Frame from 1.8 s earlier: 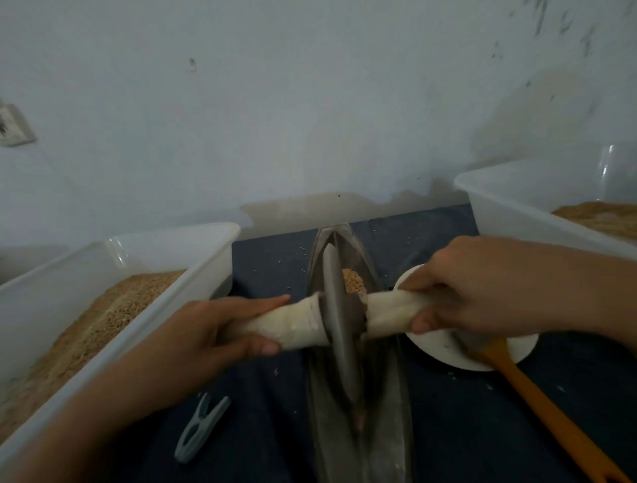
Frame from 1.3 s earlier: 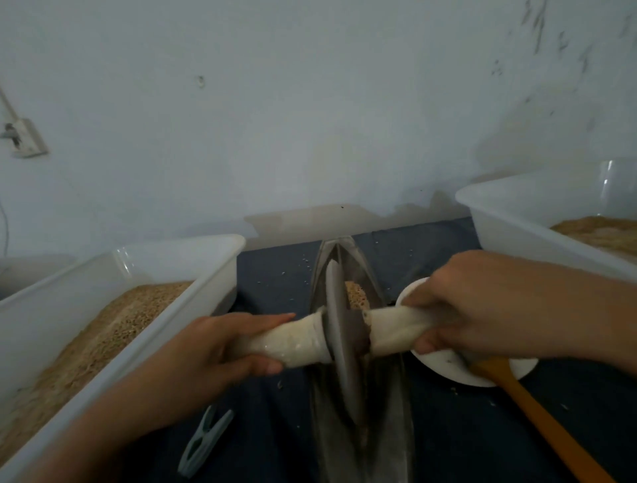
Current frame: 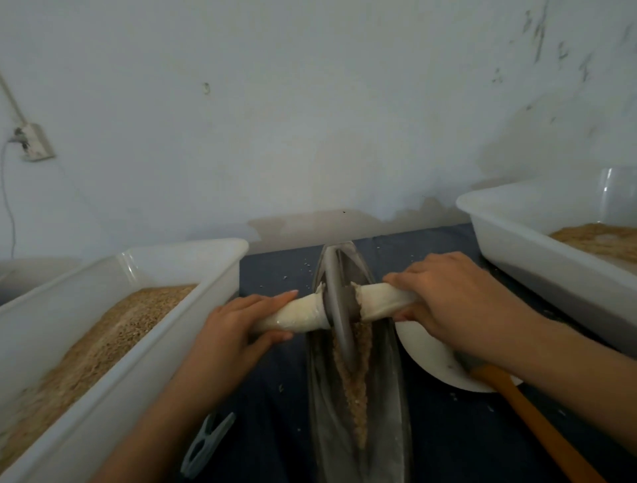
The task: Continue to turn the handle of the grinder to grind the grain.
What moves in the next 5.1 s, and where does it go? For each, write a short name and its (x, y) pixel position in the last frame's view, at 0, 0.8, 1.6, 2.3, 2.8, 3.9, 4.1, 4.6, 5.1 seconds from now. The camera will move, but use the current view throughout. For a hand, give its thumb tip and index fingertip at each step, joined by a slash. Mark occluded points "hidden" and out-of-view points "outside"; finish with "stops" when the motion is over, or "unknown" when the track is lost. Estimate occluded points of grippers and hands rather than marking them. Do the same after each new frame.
metal grinding wheel with white handles: (340, 306) (344, 309) (344, 313) (344, 309) (343, 311) (342, 328) (341, 351) (343, 321) (343, 303)
left hand: (291, 336)/(302, 286) (294, 341)/(305, 293) (294, 341)/(306, 292) (294, 340)/(305, 292) (294, 342)/(308, 295) (290, 357)/(309, 309) (282, 384)/(306, 328) (292, 352)/(307, 297) (297, 335)/(304, 283)
right hand: (378, 305)/(368, 276) (382, 311)/(376, 287) (381, 316)/(379, 292) (380, 310)/(374, 285) (378, 307)/(370, 284) (385, 329)/(399, 317) (393, 356)/(435, 339) (384, 320)/(385, 302) (380, 301)/(371, 275)

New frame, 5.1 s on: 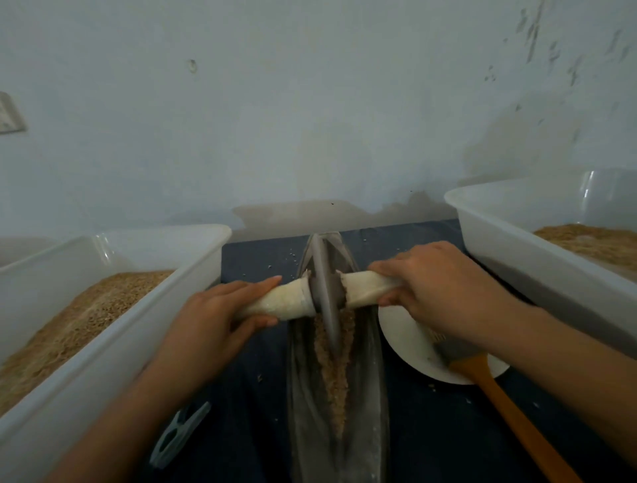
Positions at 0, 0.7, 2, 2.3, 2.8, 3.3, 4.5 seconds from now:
metal grinding wheel with white handles: (326, 293) (329, 301) (327, 332) (330, 287) (327, 314) (326, 331) (330, 290)
left hand: (277, 324)/(287, 271) (284, 333)/(291, 281) (271, 356)/(290, 303) (278, 314)/(287, 266) (273, 345)/(290, 293) (272, 359)/(292, 312) (279, 316)/(288, 270)
right hand: (364, 292)/(356, 265) (371, 303)/(366, 287) (378, 341)/(390, 326) (365, 288)/(353, 254) (371, 315)/(372, 295) (373, 333)/(387, 315) (364, 289)/(350, 252)

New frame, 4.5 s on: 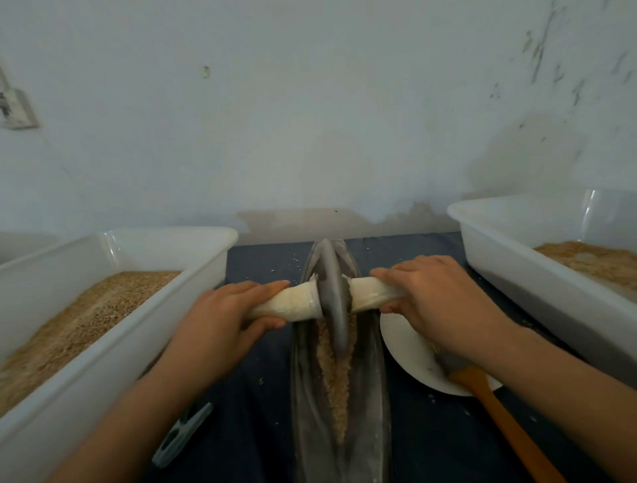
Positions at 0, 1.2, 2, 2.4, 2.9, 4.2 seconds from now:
metal grinding wheel with white handles: (333, 297) (327, 335) (329, 322) (332, 315) (331, 296) (328, 329)
left hand: (283, 321)/(293, 276) (275, 366)/(296, 313) (285, 346)/(299, 306) (282, 343)/(299, 298) (283, 317)/(291, 275) (278, 356)/(298, 315)
right hand: (368, 297)/(355, 261) (373, 341)/(392, 328) (372, 323)/(378, 313) (371, 320)/(372, 302) (367, 296)/(355, 261) (375, 339)/(369, 318)

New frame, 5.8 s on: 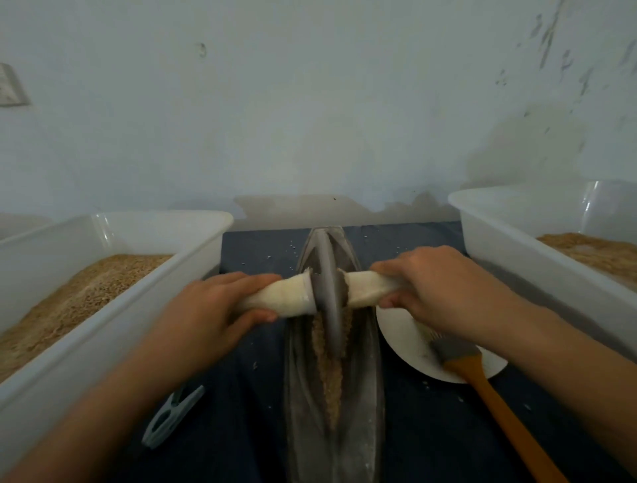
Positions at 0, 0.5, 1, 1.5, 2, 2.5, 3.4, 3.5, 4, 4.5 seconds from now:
metal grinding wheel with white handles: (328, 292) (326, 332) (326, 309) (330, 288) (326, 311) (324, 328) (325, 319) (325, 297) (321, 333) (329, 300)
left hand: (280, 318)/(295, 274) (253, 362)/(286, 303) (277, 340)/(292, 295) (281, 318)/(284, 280) (277, 339)/(292, 302) (261, 356)/(287, 307) (270, 349)/(292, 305) (279, 327)/(292, 290) (248, 364)/(283, 320) (281, 332)/(291, 289)
right hand: (366, 294)/(356, 274) (383, 347)/(397, 323) (370, 320)/(378, 305) (366, 290)/(354, 261) (370, 324)/(384, 320) (382, 343)/(388, 316) (373, 332)/(393, 319) (364, 298)/(356, 278) (381, 350)/(405, 330) (368, 305)/(364, 283)

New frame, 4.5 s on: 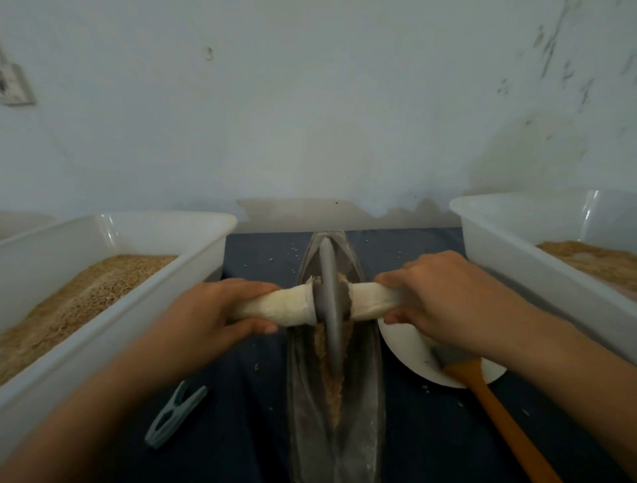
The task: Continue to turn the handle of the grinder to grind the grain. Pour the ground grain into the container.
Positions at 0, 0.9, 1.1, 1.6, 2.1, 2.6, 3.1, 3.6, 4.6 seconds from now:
metal grinding wheel with white handles: (331, 303) (327, 329) (325, 318) (327, 328) (333, 292) (328, 314) (333, 306) (373, 210) (420, 238)
boat-shaped metal grinding trough: (336, 368) (336, 368) (336, 368) (336, 368) (336, 368) (336, 368) (336, 368) (336, 368) (333, 339)
left hand: (284, 334)/(295, 292) (265, 358)/(289, 314) (280, 345)/(293, 312) (266, 358)/(291, 312) (282, 319)/(292, 277) (280, 351)/(297, 305) (272, 326)/(291, 268) (213, 252)/(212, 221) (304, 311)/(333, 339)
right hand: (369, 309)/(366, 287) (382, 344)/(386, 319) (372, 326)/(376, 310) (379, 338)/(394, 315) (367, 295)/(357, 262) (374, 322)/(381, 307) (354, 328)/(372, 307) (375, 246)/(397, 238) (431, 265)/(451, 270)

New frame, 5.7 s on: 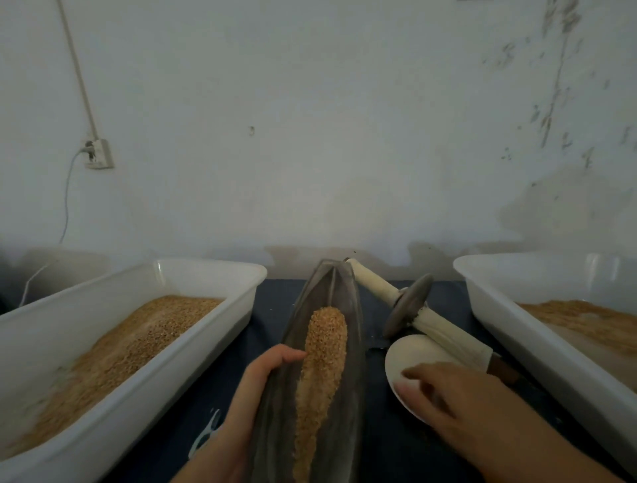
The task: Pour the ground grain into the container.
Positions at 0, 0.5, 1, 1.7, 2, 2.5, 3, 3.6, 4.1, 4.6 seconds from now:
boat-shaped metal grinding trough: (317, 383) hidden hidden (69, 281) (66, 276) (63, 278) (71, 274) (62, 239) (273, 370) (332, 386)
brush with orange handle: hidden hidden hidden (120, 257) (126, 344) (102, 290) (133, 240) (325, 201) (472, 395) (477, 415)

